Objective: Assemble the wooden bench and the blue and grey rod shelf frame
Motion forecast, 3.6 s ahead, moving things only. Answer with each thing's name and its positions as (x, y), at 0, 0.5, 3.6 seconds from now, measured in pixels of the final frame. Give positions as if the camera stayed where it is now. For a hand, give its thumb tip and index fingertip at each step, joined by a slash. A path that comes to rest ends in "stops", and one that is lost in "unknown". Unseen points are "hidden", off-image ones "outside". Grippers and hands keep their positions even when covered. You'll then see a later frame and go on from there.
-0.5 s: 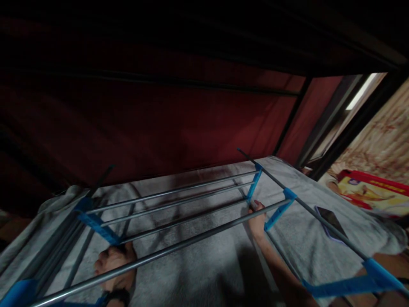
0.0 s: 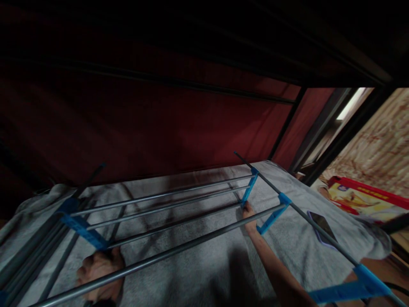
blue and grey rod shelf frame: (198, 240) (194, 237) (194, 228)
right hand: (245, 212)/(241, 201) (246, 212)/(244, 205) (235, 238)/(232, 227)

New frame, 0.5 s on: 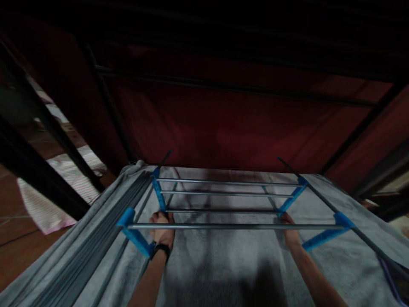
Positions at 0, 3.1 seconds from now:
blue and grey rod shelf frame: (227, 226) (228, 217)
right hand: (283, 221)/(280, 214) (266, 243)/(264, 231)

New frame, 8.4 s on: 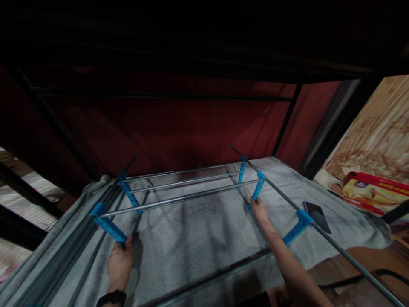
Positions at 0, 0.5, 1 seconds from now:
left hand: (132, 237)/(129, 245) (132, 239)/(128, 246) (133, 257)/(124, 250)

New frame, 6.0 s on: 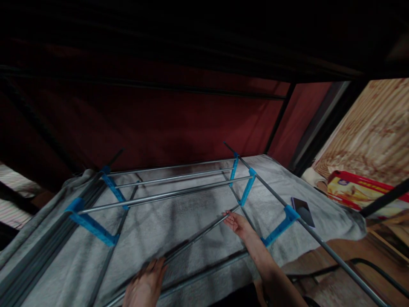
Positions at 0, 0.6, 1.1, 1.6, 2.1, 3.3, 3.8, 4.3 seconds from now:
grey metal rod: (190, 241) (189, 237) (185, 231) (187, 227) (184, 226) (186, 225) stops
left hand: (159, 268)/(164, 259) (161, 257)/(165, 252) (160, 248)/(164, 242) (160, 243)/(167, 235) (157, 244)/(165, 231) (116, 250)/(113, 253) (118, 251)/(114, 252) unknown
right hand: (228, 214)/(228, 213) (229, 213)/(228, 210) (229, 211)/(229, 212) (220, 222)/(218, 219) (191, 228)/(181, 228) (191, 227)/(181, 229) (190, 227)/(181, 228) (181, 229)/(177, 228)

